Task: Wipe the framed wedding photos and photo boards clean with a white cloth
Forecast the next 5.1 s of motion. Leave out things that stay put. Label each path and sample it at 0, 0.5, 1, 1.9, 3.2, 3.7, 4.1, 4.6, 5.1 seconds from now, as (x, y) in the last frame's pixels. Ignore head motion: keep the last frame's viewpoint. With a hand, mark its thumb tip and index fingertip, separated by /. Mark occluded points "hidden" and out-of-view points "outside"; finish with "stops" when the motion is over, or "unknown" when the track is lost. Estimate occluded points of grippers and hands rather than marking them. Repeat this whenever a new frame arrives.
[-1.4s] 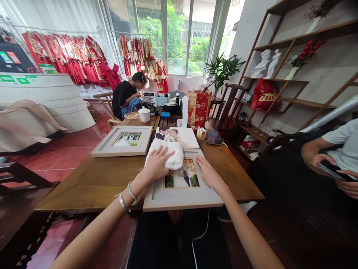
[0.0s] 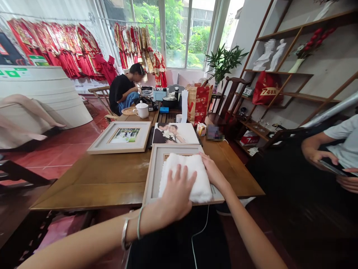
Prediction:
white cloth: (185, 177) (179, 157) (187, 150) (171, 180) (156, 175) (158, 148) (157, 186) (160, 158) (170, 168)
left hand: (186, 199)/(195, 172) (182, 169)/(191, 155) (185, 164)/(196, 155) (173, 189)/(184, 177) (156, 196)/(166, 172) (161, 159)/(167, 145) (155, 213)/(170, 182) (162, 173)/(170, 156) (171, 186)/(184, 164)

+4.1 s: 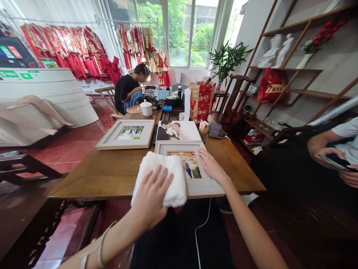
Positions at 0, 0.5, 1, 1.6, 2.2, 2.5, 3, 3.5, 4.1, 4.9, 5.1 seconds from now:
white cloth: (160, 179) (163, 154) (173, 163) (174, 158) (185, 166) (195, 189) (183, 166) (187, 142) (201, 198) (178, 144) (182, 157)
left hand: (158, 203)/(172, 175) (165, 168)/(172, 151) (173, 180)/(186, 160) (177, 173)/(182, 154) (185, 184)/(195, 165) (194, 208)/(209, 187) (187, 178)/(195, 164) (184, 153)/(197, 149) (210, 216)/(215, 191) (182, 156)/(188, 141) (186, 171)/(193, 155)

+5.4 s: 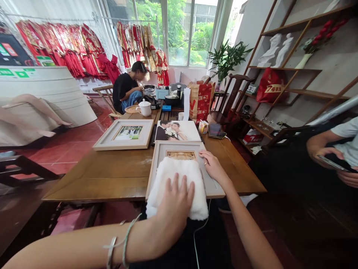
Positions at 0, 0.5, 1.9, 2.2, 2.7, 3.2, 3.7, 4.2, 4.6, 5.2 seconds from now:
white cloth: (177, 188) (163, 151) (163, 153) (165, 151) (163, 171) (161, 180) (162, 142) (166, 179) (164, 150) (185, 164)
left hand: (183, 205)/(193, 183) (163, 158)/(172, 149) (173, 169)/(175, 154) (176, 163)/(177, 149) (169, 185)/(176, 177) (174, 204)/(178, 177) (171, 153)/(172, 144) (176, 195)/(181, 179) (171, 159)/(175, 149) (196, 179)/(197, 168)

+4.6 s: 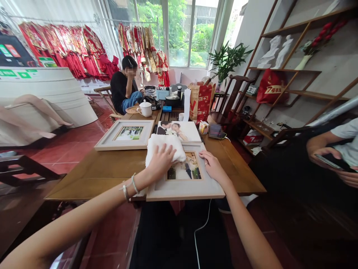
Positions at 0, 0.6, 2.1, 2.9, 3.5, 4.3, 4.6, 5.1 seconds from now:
white cloth: (165, 150) (186, 164) (163, 166) (162, 190) (161, 143) (177, 191) (174, 165) (177, 147)
left hand: (172, 159)/(175, 150) (196, 179)/(197, 168) (168, 176)/(181, 170) (172, 211)/(180, 191) (170, 151)/(172, 143) (187, 212)/(197, 194) (180, 178)/(190, 168) (185, 159)/(190, 150)

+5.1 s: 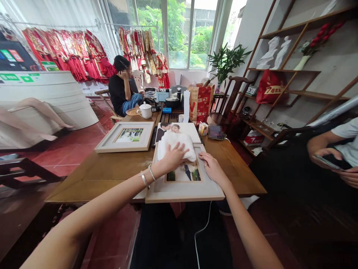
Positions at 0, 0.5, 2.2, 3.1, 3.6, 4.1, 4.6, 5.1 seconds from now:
white cloth: (176, 148) (181, 191) hidden (183, 164) (200, 198) (184, 161) (184, 144) (183, 194)
left hand: (185, 160)/(190, 152) (192, 211)/(200, 191) unknown

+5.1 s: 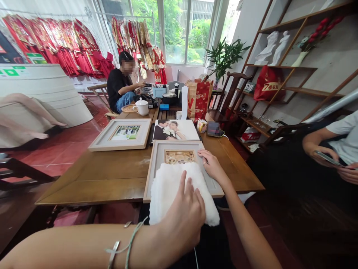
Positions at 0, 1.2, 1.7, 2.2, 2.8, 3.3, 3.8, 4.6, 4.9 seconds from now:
white cloth: (182, 194) (173, 172) (164, 164) (166, 144) (167, 178) (165, 190) (162, 144) (166, 190) (167, 170)
left hand: (200, 220)/(201, 191) (179, 188)/(185, 176) (169, 180)/(177, 164) (171, 154)/(175, 146) (167, 197)/(183, 177) (165, 216)/(174, 185) (167, 155)/(170, 143) (169, 215)/(180, 188) (173, 187)/(180, 167)

